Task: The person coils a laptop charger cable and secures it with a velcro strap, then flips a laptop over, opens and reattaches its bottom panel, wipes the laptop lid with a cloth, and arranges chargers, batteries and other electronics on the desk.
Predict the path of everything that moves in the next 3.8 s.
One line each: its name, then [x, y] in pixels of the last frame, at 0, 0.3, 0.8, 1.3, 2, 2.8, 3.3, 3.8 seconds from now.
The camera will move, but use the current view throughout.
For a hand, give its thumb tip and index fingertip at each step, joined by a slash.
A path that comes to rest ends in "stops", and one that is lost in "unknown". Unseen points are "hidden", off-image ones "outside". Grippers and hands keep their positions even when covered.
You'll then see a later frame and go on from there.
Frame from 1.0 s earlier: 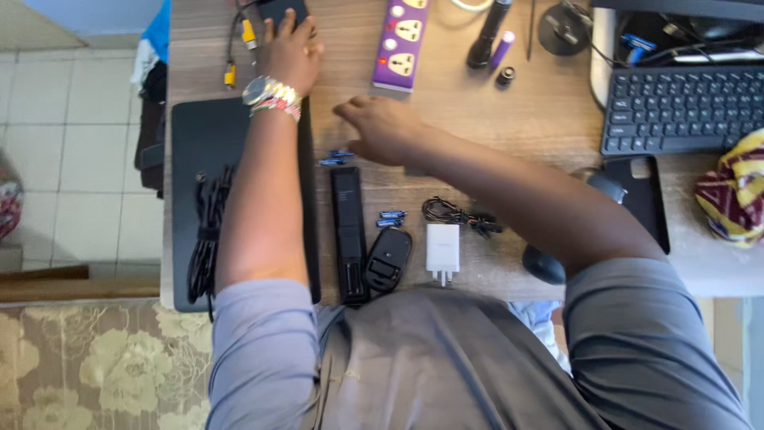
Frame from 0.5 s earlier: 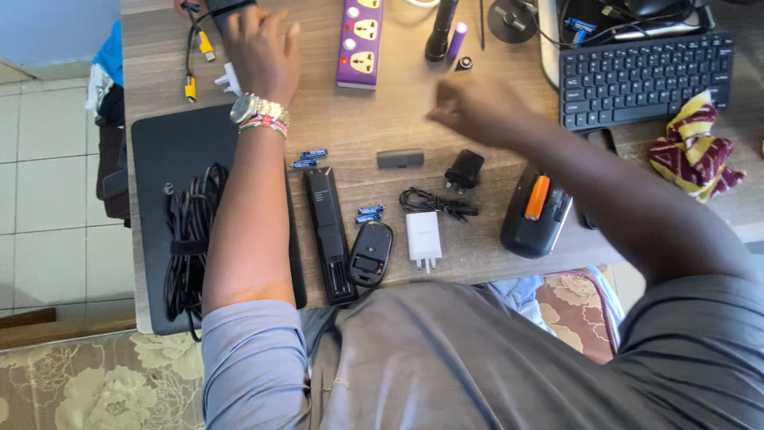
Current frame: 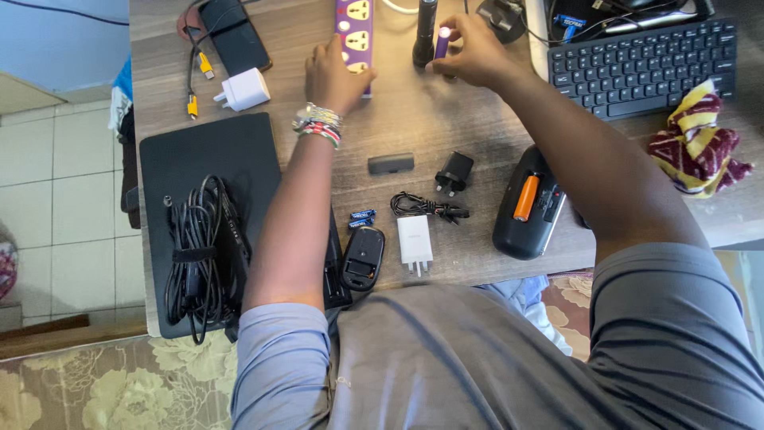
purple power strip: [355, 33] [381, 32] [393, 89] stops
black portable radio with orange battery: [530, 203] [530, 203] [530, 203] [530, 203] [517, 196] [505, 203] stops
left hand: [374, 73]/[335, 32] [406, 68]/[365, 25] [437, 52]/[428, 25] [448, 141]/[460, 112] [443, 186]/[460, 161] [453, 244]/[443, 206] [248, 369]/[292, 353] [295, 313]/[318, 319]
right hand: [433, 70]/[443, 27] [431, 73]/[439, 36] [437, 71]/[441, 49] [476, 92]/[486, 54] [526, 200]/[524, 162] [511, 241]/[506, 222] [597, 315]/[518, 312] [488, 258]/[459, 281]

